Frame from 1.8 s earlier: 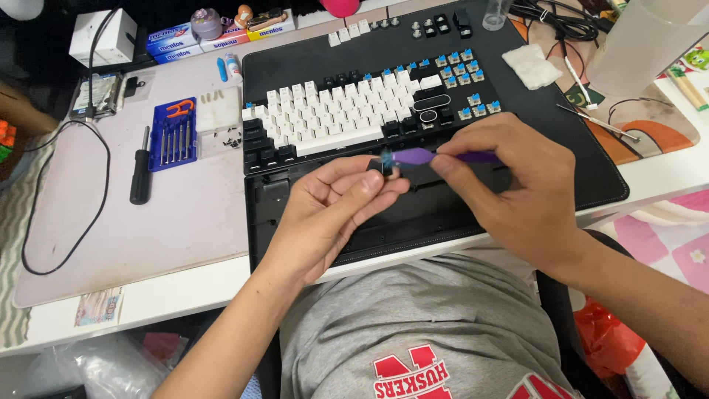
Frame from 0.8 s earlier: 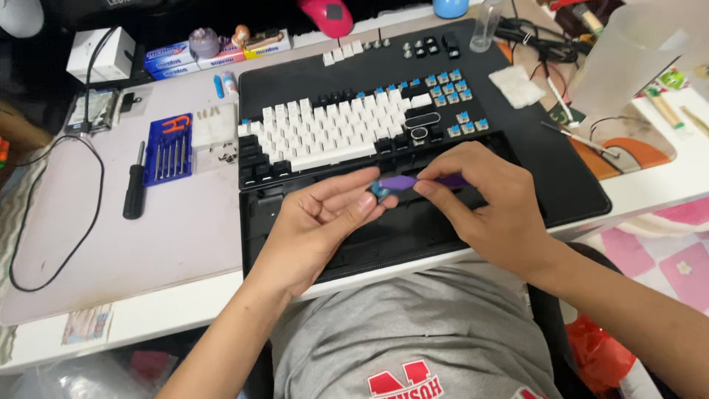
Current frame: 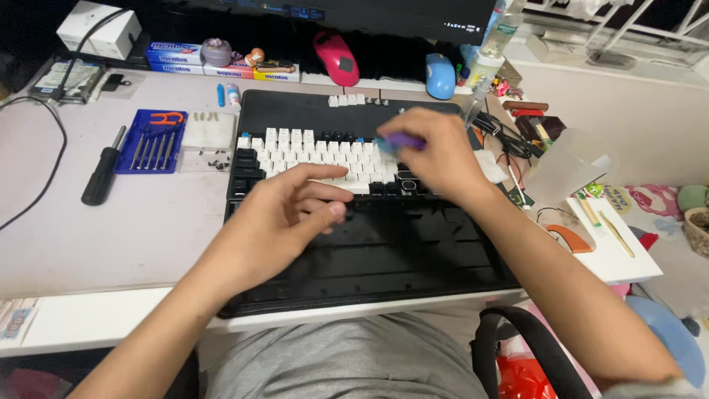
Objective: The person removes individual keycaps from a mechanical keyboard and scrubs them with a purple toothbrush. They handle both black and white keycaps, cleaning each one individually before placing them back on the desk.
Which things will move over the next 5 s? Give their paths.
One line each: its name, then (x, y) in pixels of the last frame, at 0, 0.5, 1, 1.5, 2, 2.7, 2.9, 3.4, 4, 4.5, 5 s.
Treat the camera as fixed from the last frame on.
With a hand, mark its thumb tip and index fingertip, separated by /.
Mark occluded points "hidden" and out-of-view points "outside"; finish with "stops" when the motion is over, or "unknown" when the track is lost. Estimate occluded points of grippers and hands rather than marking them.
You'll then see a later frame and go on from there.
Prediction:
purple toothbrush: (417, 143) (384, 131) (360, 90) (331, 95) (368, 262) (392, 239) (421, 225) (421, 227) (414, 227) (406, 223) (397, 243)
white keycap: (333, 101) (333, 101) (333, 101) (330, 156) (325, 232) (319, 242) (317, 245) (319, 244) (322, 247) (322, 245) (313, 253)
left hand: (338, 213)/(349, 176) (291, 260)/(305, 249) (266, 255)/(278, 245) (283, 260)/(285, 248) (331, 248)/(323, 224) (334, 263)/(327, 212) (328, 253)/(314, 208) (328, 256)/(327, 219) (331, 263)/(329, 243) (320, 259)/(329, 232) (332, 275)/(318, 245)
right hand: (398, 148)/(379, 132) (356, 144)/(356, 137) (347, 109)/(343, 105) (313, 104)/(303, 91) (337, 245)/(329, 229) (342, 244)/(357, 251) (363, 229)/(383, 234) (364, 232)/(379, 237) (368, 226)/(376, 234) (371, 220)/(377, 231) (359, 247)/(369, 257)

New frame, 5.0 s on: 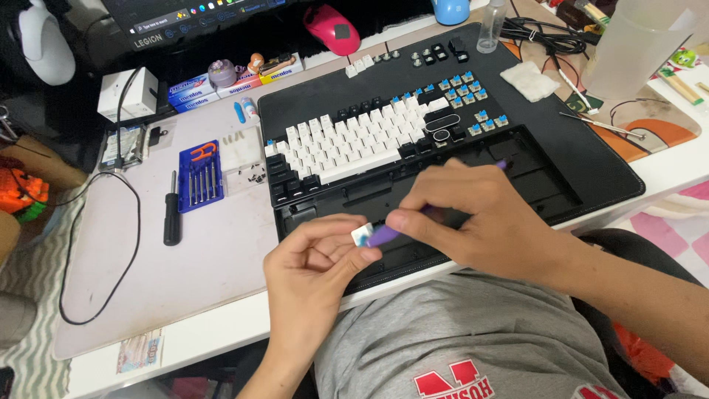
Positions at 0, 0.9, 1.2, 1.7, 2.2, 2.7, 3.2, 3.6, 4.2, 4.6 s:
purple toothbrush: (430, 207) (438, 242) (446, 233) (411, 79) (407, 80) (407, 70) (368, 56) (346, 72) (401, 218) (421, 176)
white keycap: (362, 235) (380, 243) (380, 236) (390, 101) stops
white keycap: (350, 70) (350, 70) (350, 70) (350, 70) (350, 70) (350, 70) (353, 116) (356, 158) (361, 221) (343, 230)
left hand: (378, 255)/(356, 230) (390, 258)/(360, 191) (397, 267)/(342, 186) (393, 267)/(399, 250) (394, 271)/(402, 256) (402, 280)/(410, 267) (390, 272)/(396, 260) (355, 239)/(356, 226) (362, 241)/(356, 219) (364, 232)/(355, 224)
right hand: (392, 223)/(406, 230) (396, 248)/(383, 244) (393, 244)/(385, 240) (394, 102)/(397, 97) (392, 105)/(391, 97) (393, 104)/(389, 96) (355, 77)/(346, 68) (334, 98)/(328, 90) (389, 235)/(360, 221) (392, 246)/(374, 200)

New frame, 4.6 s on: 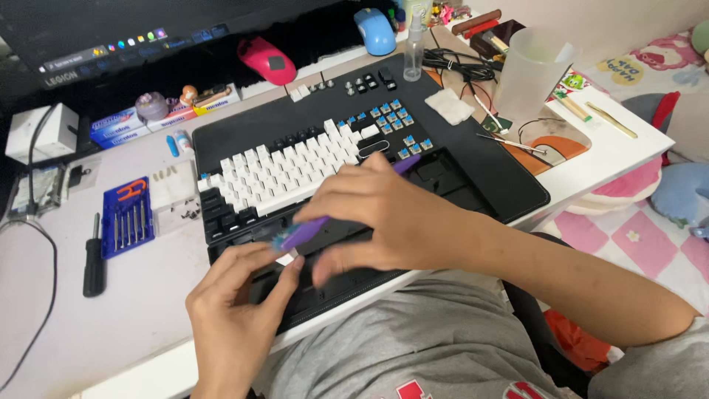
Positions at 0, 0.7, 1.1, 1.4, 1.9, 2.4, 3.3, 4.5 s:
purple toothbrush: (343, 204) (351, 209) (339, 216) (334, 215) (345, 207) (341, 218) (352, 207) (353, 271)
white keycap: (287, 257) (290, 254) (277, 255) (272, 251) (274, 240) (295, 259) (290, 260) hidden
left hand: (298, 261)/(288, 254) (297, 265)/(259, 225) (284, 266)/(275, 248) (275, 266)/(261, 251) (267, 259)/(269, 228) (283, 270)/(296, 247) (293, 275)/(292, 252) (315, 285)/(279, 226)
right hand: (320, 274)/(300, 230) (305, 231)/(325, 233) (294, 238)/(316, 239) (291, 236)/(309, 238) (305, 223)/(319, 226) (299, 258)/(316, 248) (309, 241)/(325, 236) (317, 277)/(307, 288)

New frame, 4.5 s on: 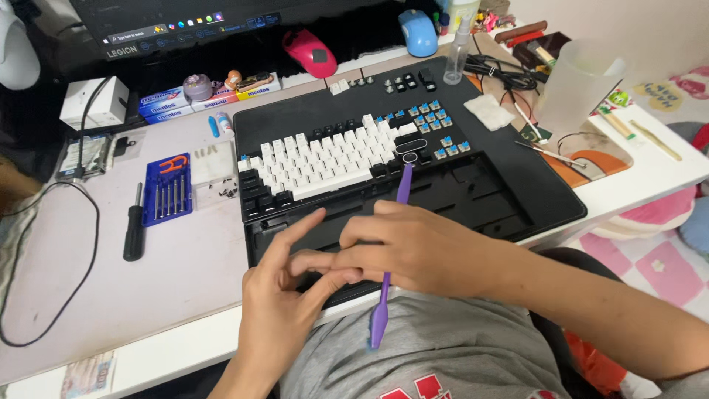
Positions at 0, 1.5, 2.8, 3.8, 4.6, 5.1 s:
purple toothbrush: (390, 260) (391, 92) (471, 169) (465, 177) (467, 168) (461, 171)
white keycap: (336, 88) (336, 88) (421, 185) (405, 190) stops
left hand: (351, 270)/(320, 210) (301, 118)/(304, 112) (403, 218)/(403, 152) (395, 212)/(388, 149) (412, 206)/(405, 177) (414, 207)/(398, 180)
right hand: (355, 262)/(343, 273) (380, 120)/(375, 115) (435, 193)/(439, 184) (427, 197)/(434, 193) (427, 180)/(437, 177) (435, 174)/(440, 174)

